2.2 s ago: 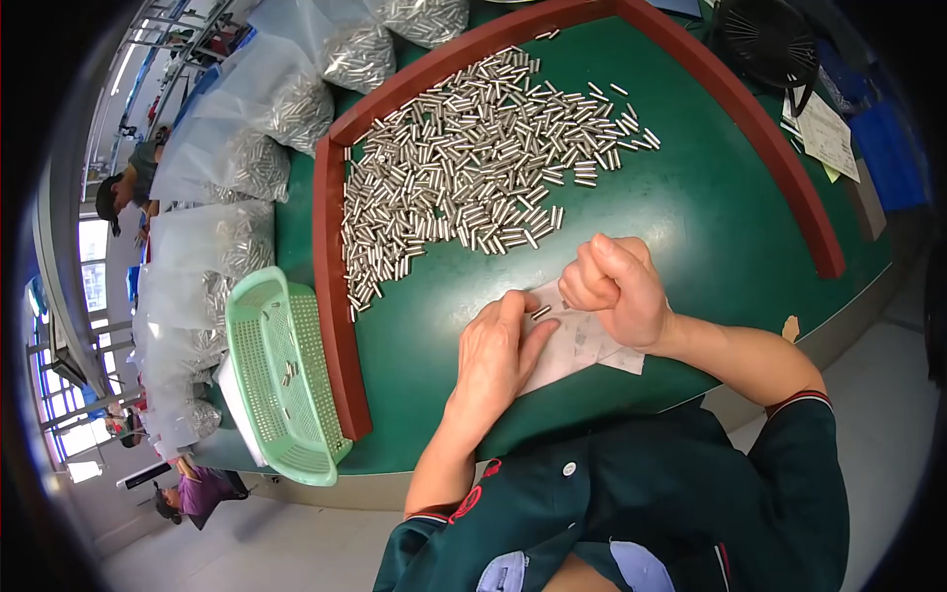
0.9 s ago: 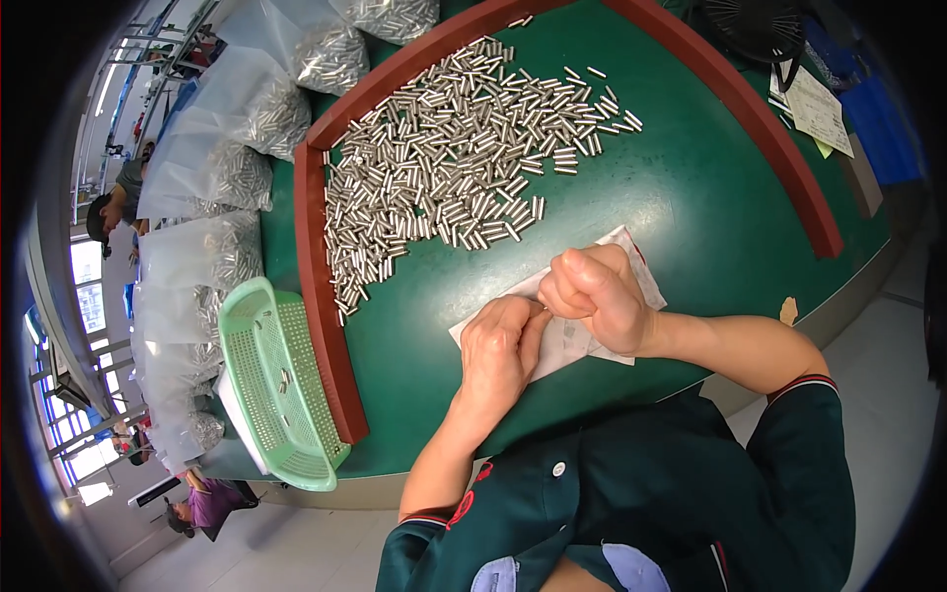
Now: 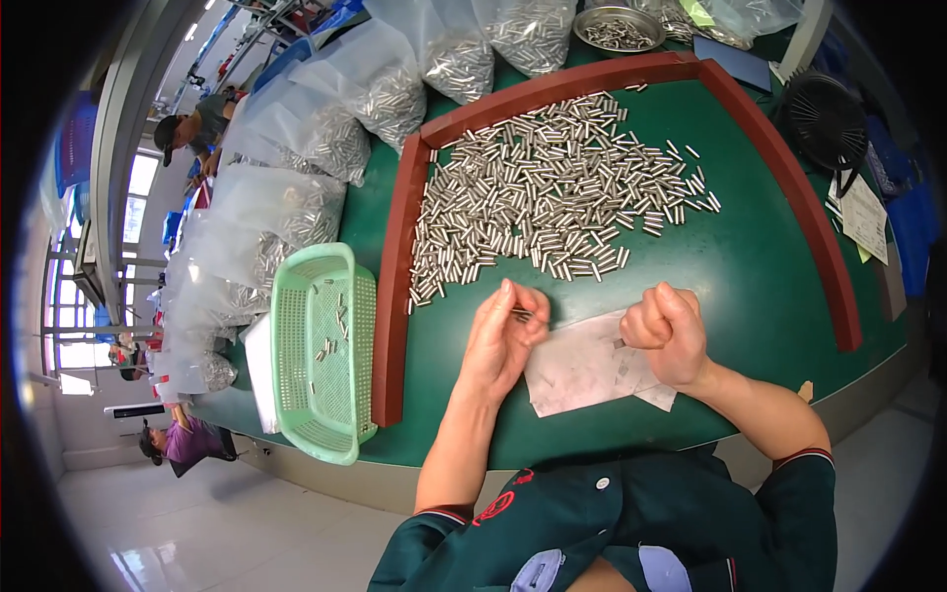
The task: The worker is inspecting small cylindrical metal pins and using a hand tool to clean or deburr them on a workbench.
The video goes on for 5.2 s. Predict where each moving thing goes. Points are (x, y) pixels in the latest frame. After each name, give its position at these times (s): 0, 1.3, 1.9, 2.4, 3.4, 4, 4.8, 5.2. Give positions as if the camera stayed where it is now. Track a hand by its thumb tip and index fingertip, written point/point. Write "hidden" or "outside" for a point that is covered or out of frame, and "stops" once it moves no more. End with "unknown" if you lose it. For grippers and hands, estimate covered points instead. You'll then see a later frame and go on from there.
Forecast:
cylindrical metal pin: (521, 312) (541, 294) (600, 349) (602, 350) (599, 346) (562, 323) hidden hidden
left hand: (504, 285)/(529, 303) (531, 292)/(542, 286) (593, 356)/(583, 351) (592, 357)/(582, 355) (596, 353)/(582, 355) (550, 308)/(566, 316) (444, 265)/(462, 277) (486, 270)/(468, 272)
right hand: (658, 281)/(667, 336) (656, 277)/(666, 330) (659, 283)/(666, 338) (655, 285)/(662, 341) (632, 309)/(644, 354) (648, 290)/(659, 342) stops

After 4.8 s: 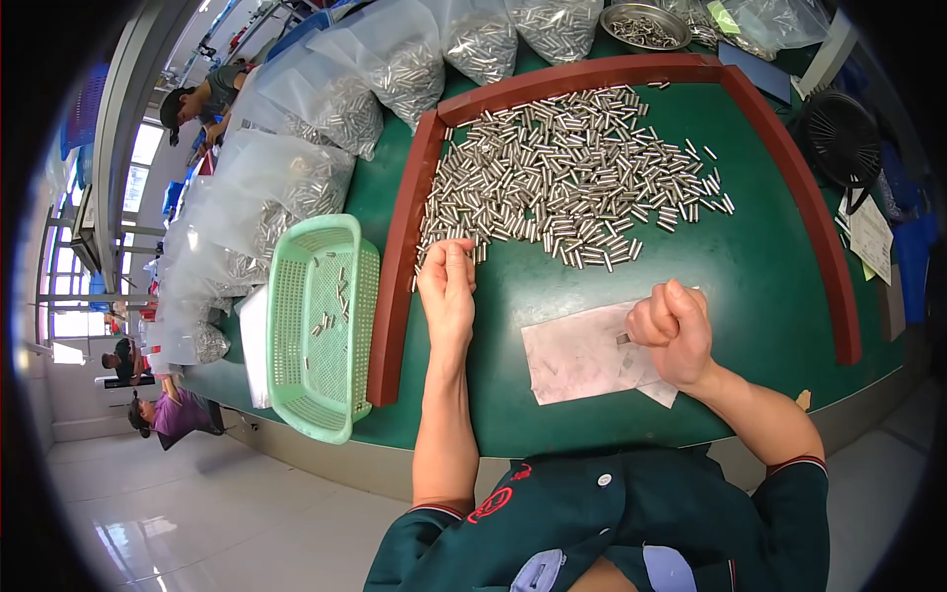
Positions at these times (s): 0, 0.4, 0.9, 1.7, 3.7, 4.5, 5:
cylindrical metal pin: hidden hidden (484, 263) (568, 289) (606, 346) (601, 342) (563, 305)
left hand: (455, 243)/(473, 257) (497, 252)/(479, 253) (497, 251)/(480, 256) (560, 292)/(564, 286) (595, 351)/(586, 348) (596, 347)/(591, 340) (555, 290)/(569, 302)

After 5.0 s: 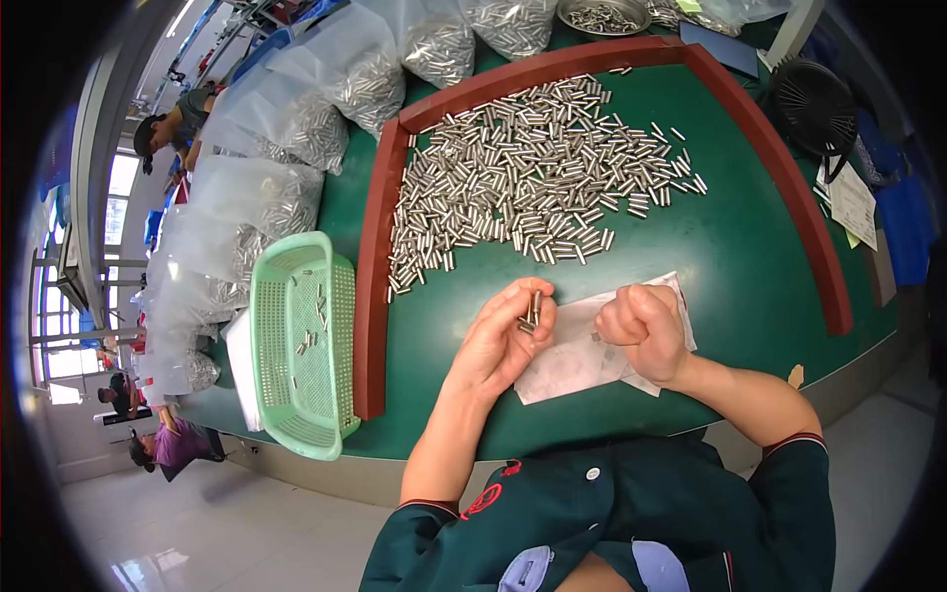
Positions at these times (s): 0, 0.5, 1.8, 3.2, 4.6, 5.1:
cylindrical metal pin: hidden (460, 256) (582, 340) (542, 300) (555, 311) (583, 345)
left hand: (527, 288)/(543, 299) (459, 268)/(445, 272) (571, 347)/(563, 346) (534, 293)/(554, 292) (547, 308)/(560, 302) (576, 353)/(565, 347)

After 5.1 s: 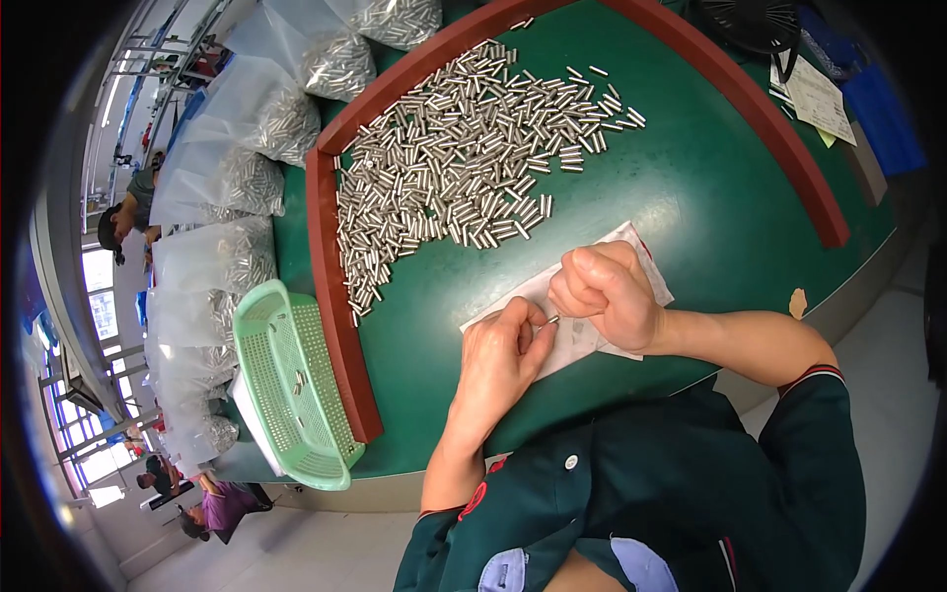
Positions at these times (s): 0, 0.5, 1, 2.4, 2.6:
left hand: (546, 329)/(532, 326) (543, 327)/(532, 328) (544, 329)/(532, 335) (419, 233)/(413, 235) (435, 224)/(418, 224)

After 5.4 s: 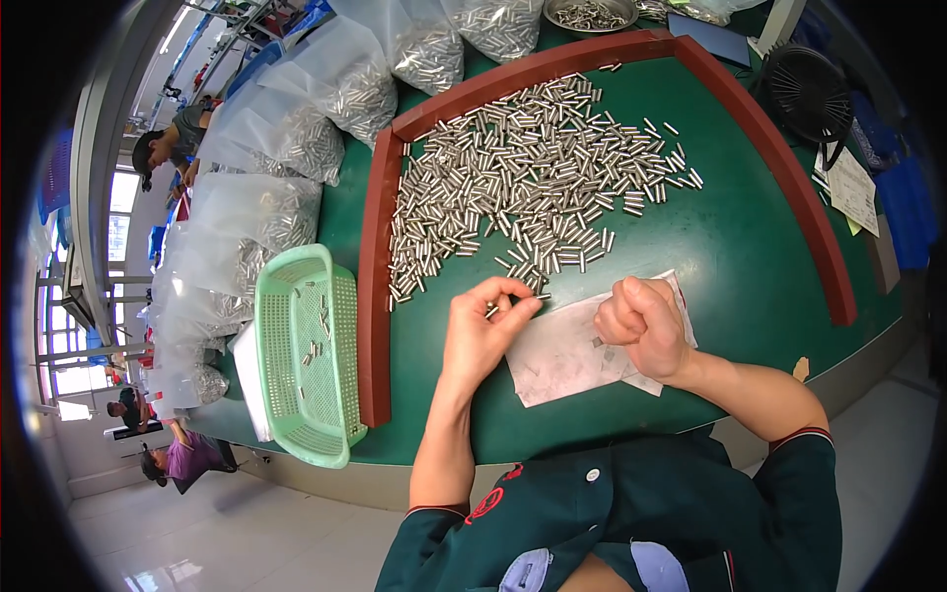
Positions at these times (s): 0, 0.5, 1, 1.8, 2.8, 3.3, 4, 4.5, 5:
cylindrical metal pin: (542, 297) (527, 291) (535, 297) (580, 351) (574, 346) (531, 297) hidden hidden hidden
left hand: (525, 300)/(520, 299) (513, 295)/(521, 291) (527, 296)/(538, 296) (575, 357)/(561, 351) (575, 349)/(559, 348) (514, 288)/(532, 292) (337, 295)/(329, 291) (457, 262)/(462, 244) (466, 268)/(466, 255)

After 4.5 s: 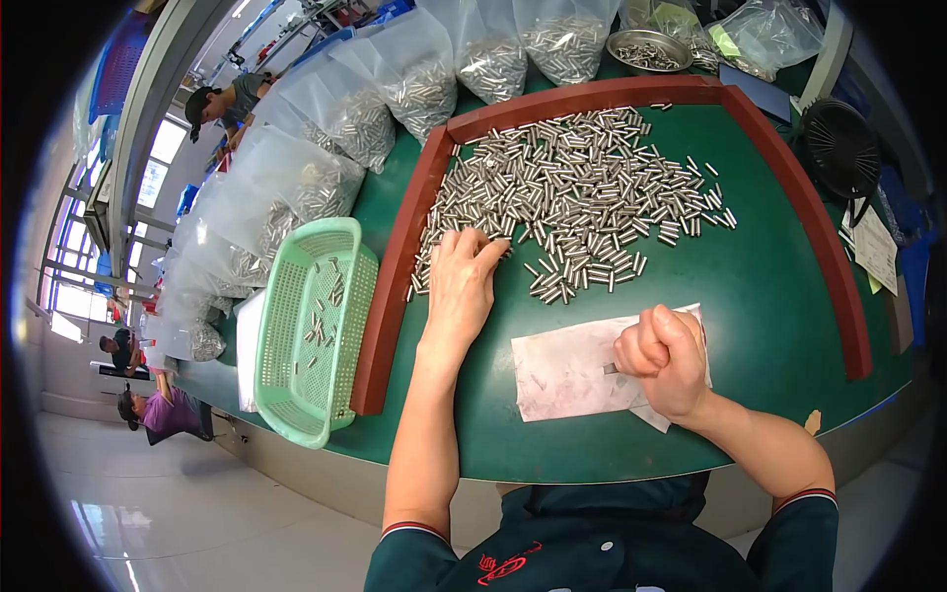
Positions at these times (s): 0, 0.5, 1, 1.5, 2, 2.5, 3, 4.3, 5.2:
small metal deburring tool: (610, 369) (614, 368) (618, 367) (614, 370) (631, 357) (630, 354) (627, 354) (629, 356) hidden
small bunch of metal pins: hidden (500, 259) (499, 262) (509, 264) (569, 320) (595, 354) (595, 355) (584, 329) (577, 314)
left hand: (487, 264)/(496, 246) (494, 271)/(497, 258) (490, 269)/(491, 259) (511, 270)/(511, 261) (564, 326)/(566, 314) (589, 363)/(591, 351) (590, 362)/(591, 349) (585, 337)/(591, 330) (565, 311)/(586, 309)

